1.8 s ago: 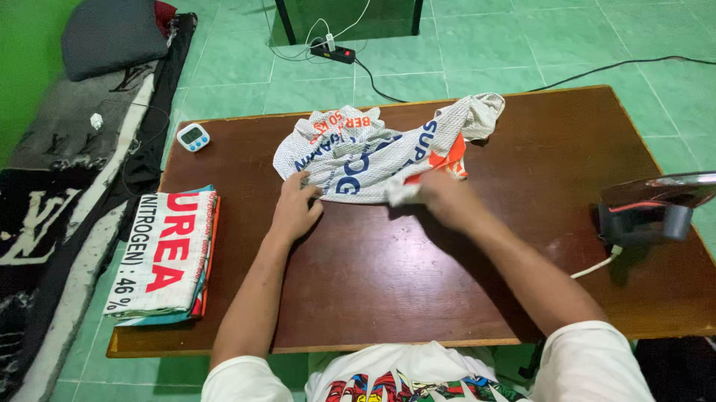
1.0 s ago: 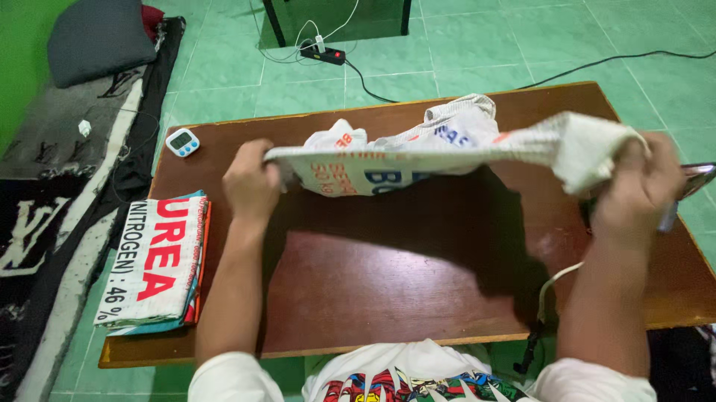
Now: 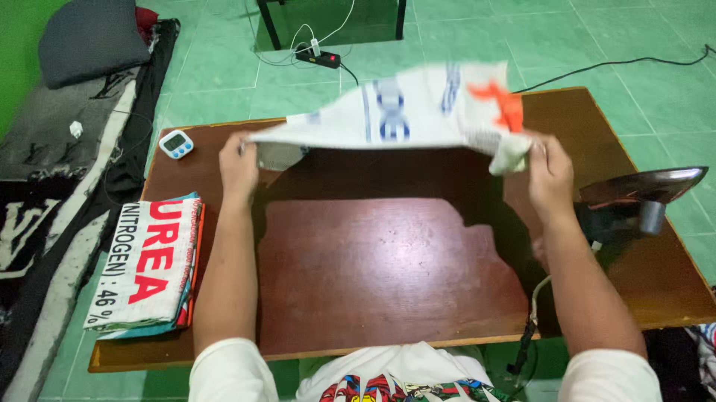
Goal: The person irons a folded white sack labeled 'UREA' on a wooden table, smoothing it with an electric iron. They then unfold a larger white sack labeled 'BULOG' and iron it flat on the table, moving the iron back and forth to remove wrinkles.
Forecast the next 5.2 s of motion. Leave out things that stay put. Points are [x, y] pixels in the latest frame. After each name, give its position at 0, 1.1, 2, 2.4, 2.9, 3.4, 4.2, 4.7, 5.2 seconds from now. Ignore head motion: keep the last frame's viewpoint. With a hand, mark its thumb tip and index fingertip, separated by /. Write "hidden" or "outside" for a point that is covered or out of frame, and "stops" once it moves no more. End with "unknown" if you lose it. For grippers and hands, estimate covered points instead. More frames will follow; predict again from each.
white BULOG sack-print shirt: [392, 114] [376, 170] [380, 198] [379, 199] [373, 200] [371, 179] [386, 179] [396, 179] [402, 180]
left hand: [250, 139]/[254, 135] [233, 234]/[238, 227] [320, 242]/[308, 211] [321, 247]/[310, 218] [289, 187]/[274, 169] [287, 170]/[268, 151] [471, 257]/[468, 250] [459, 237]/[459, 240] [451, 276]/[453, 269]
right hand: [537, 139]/[524, 134] [528, 239]/[522, 230] [506, 282]/[515, 260] [476, 294]/[477, 287] [452, 177]/[465, 154] [453, 156]/[469, 134] [501, 255]/[521, 236] [502, 261]/[496, 241] [540, 280]/[524, 261]

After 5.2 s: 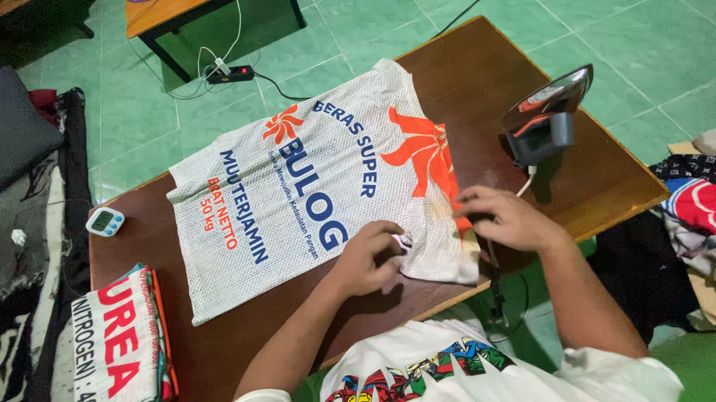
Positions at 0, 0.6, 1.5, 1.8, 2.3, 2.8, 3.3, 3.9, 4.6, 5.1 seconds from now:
left hand: [393, 258]/[393, 251] [366, 239]/[353, 208] [405, 261]/[411, 239] [370, 242]/[368, 222] [308, 226]/[289, 203] [311, 225]/[294, 201] [418, 253]/[423, 234] [445, 249]/[437, 223] [433, 200]/[429, 184] [430, 194]/[434, 184]
right hand: [476, 226]/[457, 214] [428, 172]/[443, 139] [457, 134]/[457, 118] [448, 190]/[458, 170] [476, 199]/[483, 190] [511, 217]/[524, 215] [482, 215]/[487, 215] [470, 222]/[470, 208] [473, 213]/[478, 192] [456, 218]/[461, 199]

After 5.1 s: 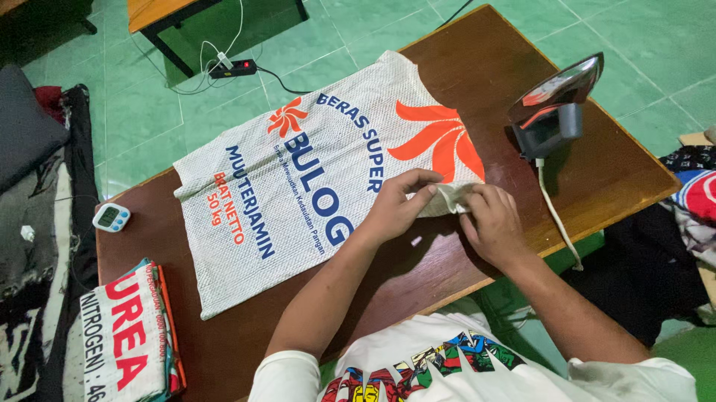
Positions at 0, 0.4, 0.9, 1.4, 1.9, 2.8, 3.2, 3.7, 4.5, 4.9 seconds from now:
left hand: [435, 189]/[439, 179] [420, 211]/[432, 203] [443, 252]/[453, 241] [417, 246]/[419, 229] [370, 223]/[357, 194] [339, 204]/[330, 185] [287, 208]/[266, 189] [281, 218]/[261, 200] [236, 266]/[209, 257] [226, 300]/[186, 298]
right hand: [462, 213]/[466, 194] [507, 183]/[500, 183] [481, 253]/[492, 236] [479, 201]/[484, 196] [482, 188]/[484, 187] [440, 171]/[443, 147] [400, 149]/[408, 121] [410, 165]/[415, 135] [423, 205]/[423, 168] [430, 216]/[430, 175]

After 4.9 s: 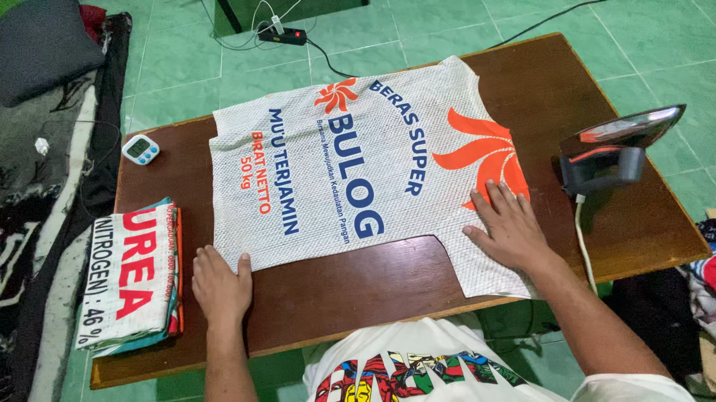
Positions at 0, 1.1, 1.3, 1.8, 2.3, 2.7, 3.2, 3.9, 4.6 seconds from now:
electric iron: [613, 151] [613, 151] [613, 151] [619, 151] [663, 109] [479, 107] [369, 192] [381, 181] [378, 205]
left hand: [244, 257]/[205, 244] [275, 227]/[257, 205] [282, 230]/[261, 207] [283, 231]/[262, 208] [281, 231]/[260, 209] [281, 233]/[259, 211] stops
right hand: [466, 229]/[476, 190] [468, 223]/[476, 189] [512, 217]/[524, 196] [614, 166]/[643, 159] [669, 107]/[678, 105] [494, 115]/[501, 98] [352, 188]/[363, 175] [363, 173]/[377, 161] [355, 208]/[369, 191]

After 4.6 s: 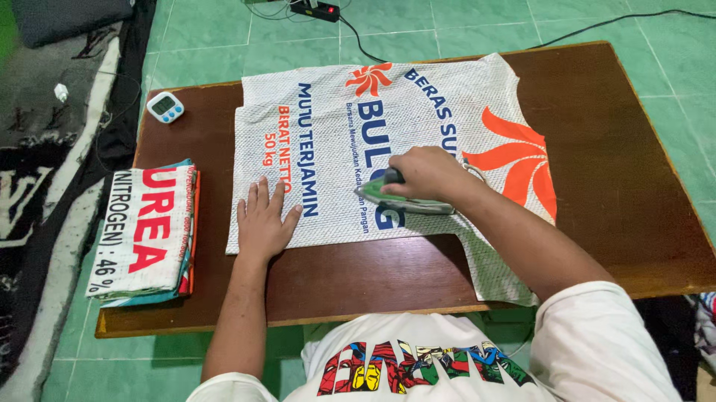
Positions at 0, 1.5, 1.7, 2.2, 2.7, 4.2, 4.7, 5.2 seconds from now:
electric iron: [407, 192] [491, 166] [500, 163] [506, 164] [621, 198] [374, 186] [377, 188] [327, 206]
left hand: [298, 208]/[279, 182] [300, 207]/[279, 183] [301, 207]/[280, 183] [300, 208]/[279, 182] [321, 209]/[300, 176] [287, 189]/[282, 175] [285, 203]/[269, 178] [269, 198]/[260, 175]
right hand: [385, 191]/[400, 177] [472, 144]/[495, 141] [482, 142]/[505, 140] [489, 139]/[514, 136] [634, 182]/[655, 188] [354, 189]/[366, 172] [360, 191]/[374, 175] [308, 213]/[317, 197]

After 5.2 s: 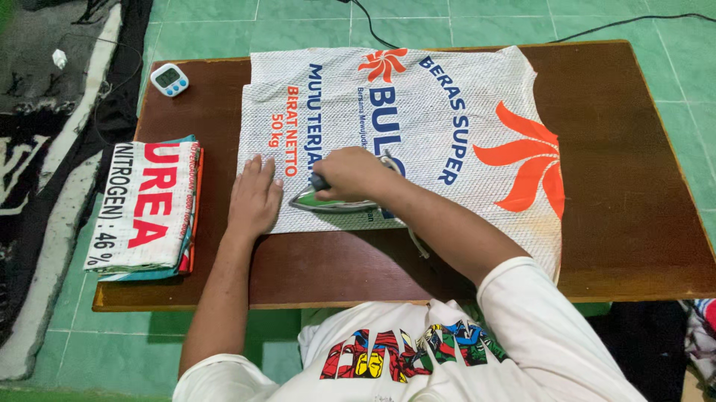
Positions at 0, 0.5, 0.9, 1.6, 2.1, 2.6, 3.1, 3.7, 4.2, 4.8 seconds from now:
electric iron: [338, 193] [303, 204] [295, 183] [327, 143] [369, 140] [386, 140] [381, 149] [380, 146] [330, 152] [295, 133]
left hand: [278, 181]/[269, 158] [208, 170]/[212, 149] [227, 173]/[212, 150] [280, 182]/[259, 160] [288, 154]/[274, 136] [294, 147]/[274, 125] [284, 136]/[267, 119] [302, 162]/[285, 136] [307, 204]/[277, 173] [301, 207]/[265, 178]
right hand: [318, 200]/[328, 183] [275, 206]/[284, 189] [264, 178]/[275, 167] [297, 134]/[314, 120] [341, 132]/[357, 117] [359, 128]/[379, 114] [361, 144]/[375, 127] [359, 142]/[373, 126] [306, 151]/[317, 132] [265, 124]/[278, 110]

